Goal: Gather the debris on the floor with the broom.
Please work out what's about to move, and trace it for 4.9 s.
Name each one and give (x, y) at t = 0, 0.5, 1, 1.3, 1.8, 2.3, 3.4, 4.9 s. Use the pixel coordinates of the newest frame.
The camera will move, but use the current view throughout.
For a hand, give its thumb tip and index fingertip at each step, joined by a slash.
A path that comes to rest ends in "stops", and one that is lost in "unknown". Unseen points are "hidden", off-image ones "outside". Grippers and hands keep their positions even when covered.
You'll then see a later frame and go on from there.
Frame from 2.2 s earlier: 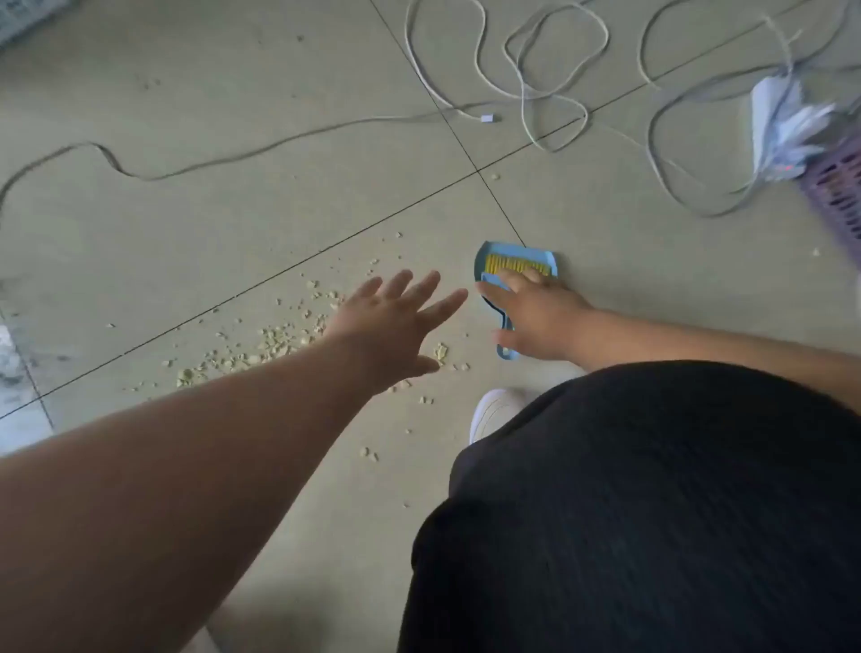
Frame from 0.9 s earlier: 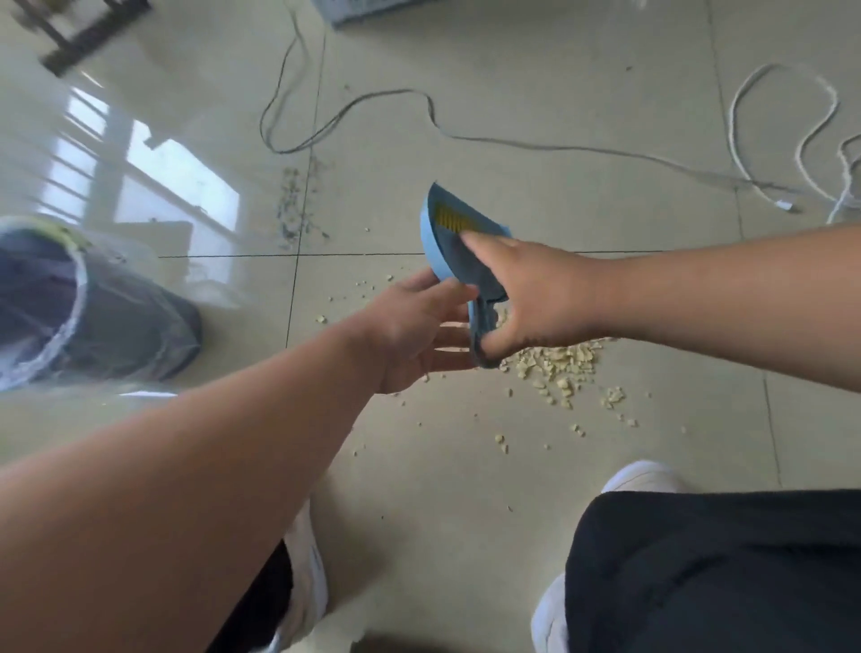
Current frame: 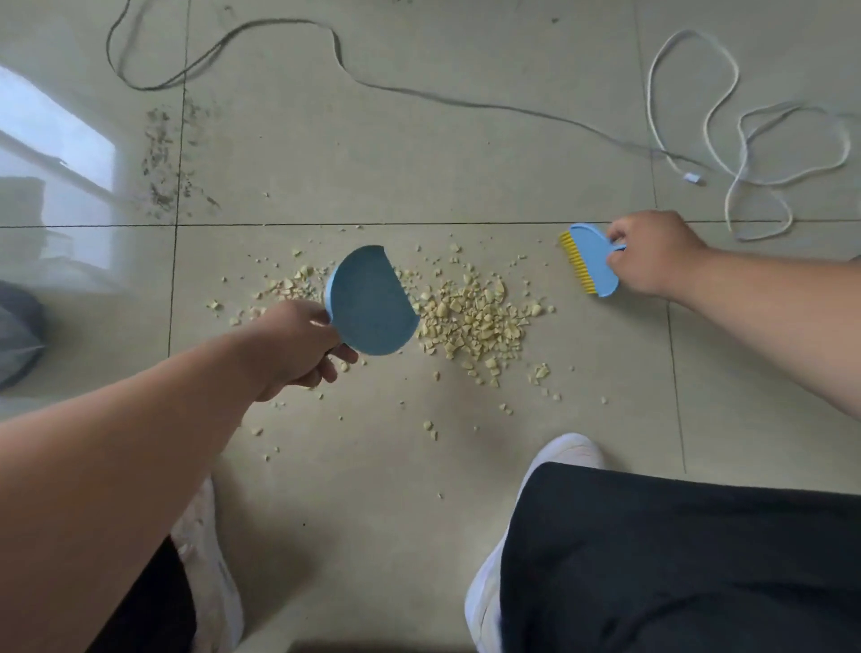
small blue dustpan: (369, 302) (386, 305) (374, 329) (427, 324) (556, 281) (517, 300) (550, 286) (422, 361)
blue hand broom with yellow bristles: (591, 260) (599, 237) (540, 281) (686, 277) (701, 226) (601, 292) (669, 242) (569, 341)
pale yellow debris flakes: (451, 318) (451, 318) (440, 317) (384, 304) stops
left hand: (337, 334)/(348, 338) (350, 335)/(358, 343) (337, 360)/(345, 366) (391, 349)/(394, 366) (517, 304)/(525, 318) (478, 325)/(489, 333) (516, 307)/(525, 315) (393, 388)/(395, 394)
right hand: (620, 260)/(609, 252) (623, 258)/(622, 258) (560, 270)/(549, 261) (706, 269)/(698, 262) (723, 244)/(712, 242) (618, 281)/(605, 280) (689, 238)/(674, 239) (599, 334)/(590, 345)

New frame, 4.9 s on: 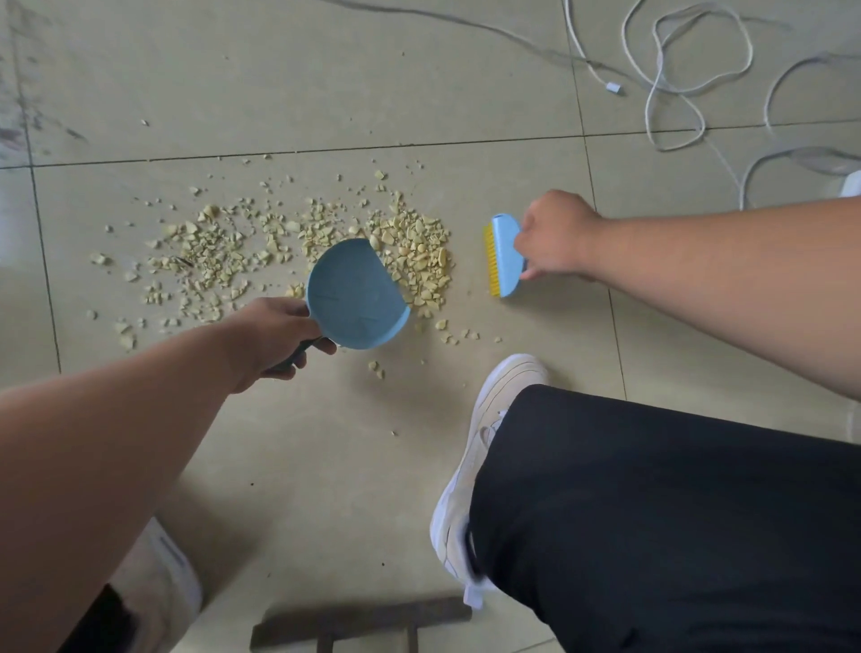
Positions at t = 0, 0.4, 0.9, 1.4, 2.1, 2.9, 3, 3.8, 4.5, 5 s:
small blue dustpan: (355, 295) (351, 321) (293, 330) (271, 395) (279, 381) (180, 408) (206, 448) (197, 404) (149, 449) (103, 467)
blue hand broom with yellow bristles: (504, 254) (538, 314) (415, 285) (419, 388) (407, 381) (352, 326) (366, 387) (328, 299) (277, 361) (263, 350)
left hand: (327, 328)/(331, 334) (311, 349)/(316, 356) (244, 368)/(241, 377) (214, 416)/(205, 427) (217, 401)/(214, 413) (110, 445)/(109, 462) (130, 463)/(127, 480) (134, 429)/(136, 444) (76, 486)/(71, 506) (38, 504)/(25, 521)
right hand: (533, 244)/(526, 258) (556, 321)/(560, 319) (447, 277)/(443, 284) (431, 365)/(428, 370) (411, 360)/(401, 358) (361, 298)/(360, 297) (379, 362)/(375, 364) (347, 268)/(358, 271) (294, 325)/(304, 324) (275, 311)/(291, 316)

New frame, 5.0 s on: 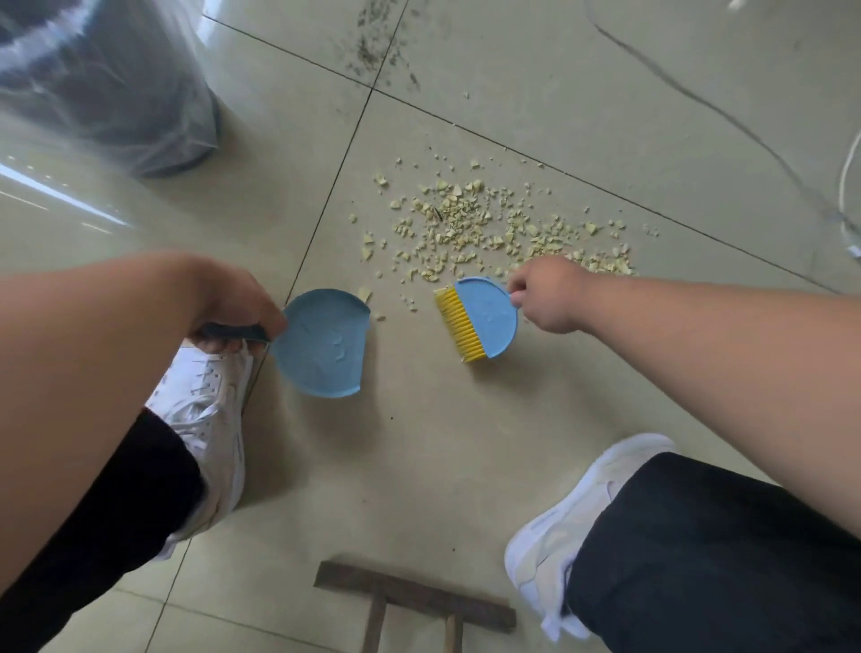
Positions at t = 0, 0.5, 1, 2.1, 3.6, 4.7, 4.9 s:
small blue dustpan: (321, 342) (288, 315) (325, 304) (365, 268) (297, 232) (382, 149) (428, 172)
blue hand broom with yellow bristles: (479, 318) (380, 320) (492, 286) (475, 256) (367, 265) (464, 138) (525, 171)
pale yellow debris flakes: (491, 232) (491, 232) (491, 232) (506, 205) (534, 211) stops
left hand: (271, 344)/(258, 351) (234, 305)/(223, 316) (274, 305)/(262, 324) (316, 278)/(319, 290) (255, 210)/(271, 196) (335, 143)/(344, 139) (386, 158)/(393, 142)
right hand: (513, 294)/(516, 304) (418, 311)/(417, 310) (531, 295)/(528, 291) (516, 255)/(510, 266) (399, 261)/(400, 272) (488, 152)/(490, 162) (547, 192)/(560, 205)

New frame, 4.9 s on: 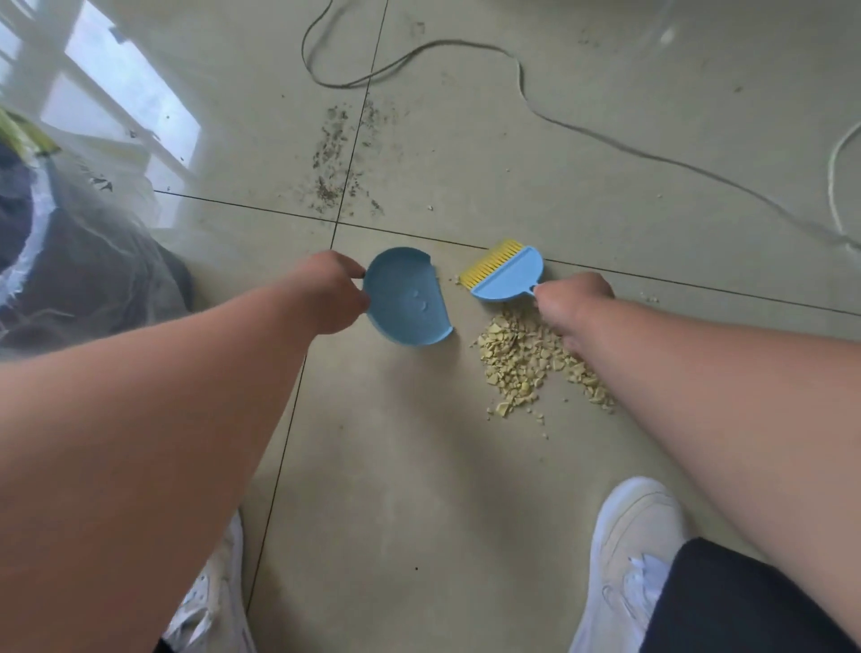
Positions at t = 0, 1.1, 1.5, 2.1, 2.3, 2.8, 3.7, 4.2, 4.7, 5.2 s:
small blue dustpan: (405, 296) (408, 336) (355, 222) (405, 265) (422, 294) (431, 257) (428, 239) (436, 280) (428, 293) (416, 294)
blue hand broom with yellow bristles: (504, 272) (509, 319) (424, 188) (499, 268) (513, 298) (538, 244) (527, 251) (685, 272) (756, 222) (641, 186)
pale yellow debris flakes: (527, 357) (530, 374) (538, 371) stops
left hand: (360, 296)/(364, 273) (357, 329)/(370, 324) (307, 238)/(315, 219) (358, 277)/(362, 259) (375, 304)/(380, 286) (377, 284)/(385, 257) (384, 261)/(378, 231) (395, 297)/(389, 263) (394, 309)/(393, 281) (377, 313)/(375, 283)
right hand: (532, 290)/(548, 297) (545, 322)/(546, 326) (449, 202)/(444, 216) (527, 292)/(529, 308) (544, 321)/(544, 338) (572, 269)/(555, 286) (555, 269)/(544, 285) (722, 248)/(717, 269) (784, 223)/(791, 249) (666, 211)/(658, 197)

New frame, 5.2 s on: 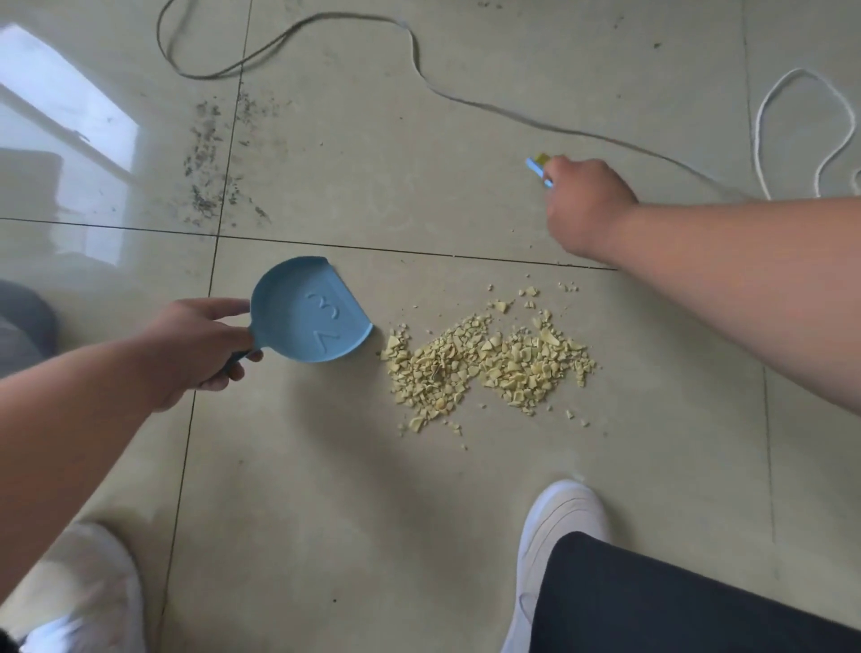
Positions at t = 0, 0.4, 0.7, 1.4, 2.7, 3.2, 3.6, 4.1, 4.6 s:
small blue dustpan: (307, 311) (304, 387) (316, 403) (333, 382) (314, 439) (315, 446) (314, 451) (323, 452) (319, 444)
blue hand broom with yellow bristles: (540, 170) (449, 311) (546, 273) (548, 256) (536, 339) (572, 418) (556, 391) (528, 382) (508, 374)
pale yellow debris flakes: (482, 364) (455, 365) (469, 381) (469, 381) (469, 381) (451, 386) (445, 388) stops
left hand: (257, 339)/(259, 304) (256, 410)/(253, 374) (271, 428)/(266, 391) (284, 415)/(294, 392) (263, 469)/(279, 458) (265, 472)/(280, 461) (261, 485)/(279, 471) (271, 485)/(286, 464) (263, 480)/(280, 454)
right hand: (567, 196)/(560, 180) (495, 336)/(477, 324) (589, 261)/(574, 245) (556, 264)/(563, 271) (568, 342)/(568, 344) (591, 424)/(590, 431) (582, 383)/(580, 397) (559, 368)/(545, 378) (525, 360)/(530, 368)

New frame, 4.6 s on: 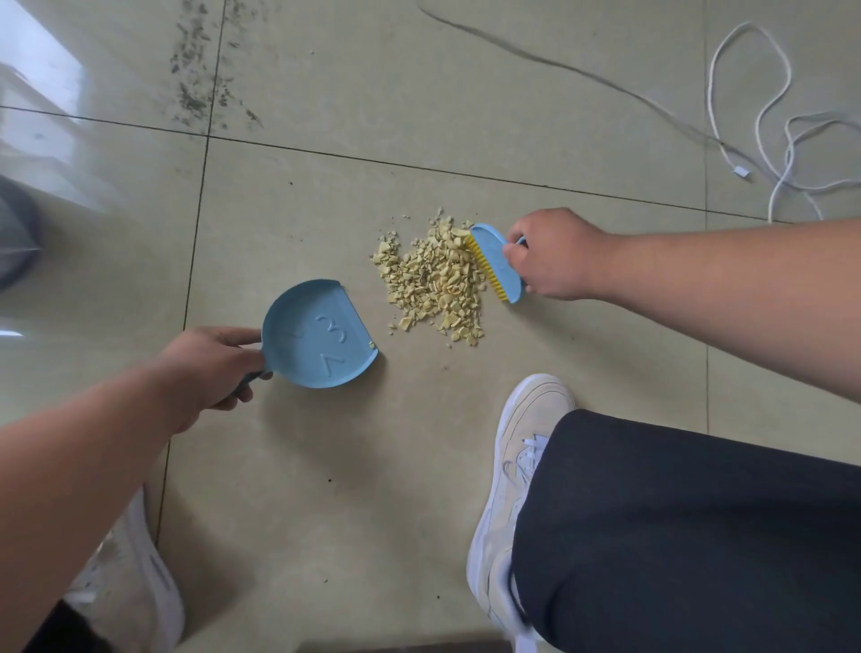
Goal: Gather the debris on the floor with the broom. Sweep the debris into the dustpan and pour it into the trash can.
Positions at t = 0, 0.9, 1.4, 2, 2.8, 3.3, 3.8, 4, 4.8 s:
small blue dustpan: (316, 335) (316, 345) (301, 341) (307, 305) (309, 297) (295, 302) (310, 314) (317, 315) (349, 296)
blue hand broom with yellow bristles: (494, 263) (460, 319) (412, 306) (367, 187) (405, 168) (363, 172) (395, 264) (410, 198) (412, 243)
pale yellow debris flakes: (435, 276) (426, 266) (421, 254) (435, 275) (435, 275) (435, 275) (435, 289) (437, 275) (432, 286)
left hand: (264, 363)/(279, 344) (260, 369)/(279, 350) (251, 359)/(261, 336) (255, 308)/(266, 291) (255, 319)/(274, 302) (233, 320)/(256, 298) (252, 332)/(266, 312) (262, 331)/(275, 306) (299, 306)/(311, 261)
right hand: (510, 245)/(513, 258) (467, 294)/(473, 300) (427, 276)/(436, 291) (408, 191)/(407, 202) (451, 171)/(448, 178) (383, 190)/(394, 197) (416, 273)/(431, 276) (434, 205)/(446, 212) (439, 266)/(434, 258)

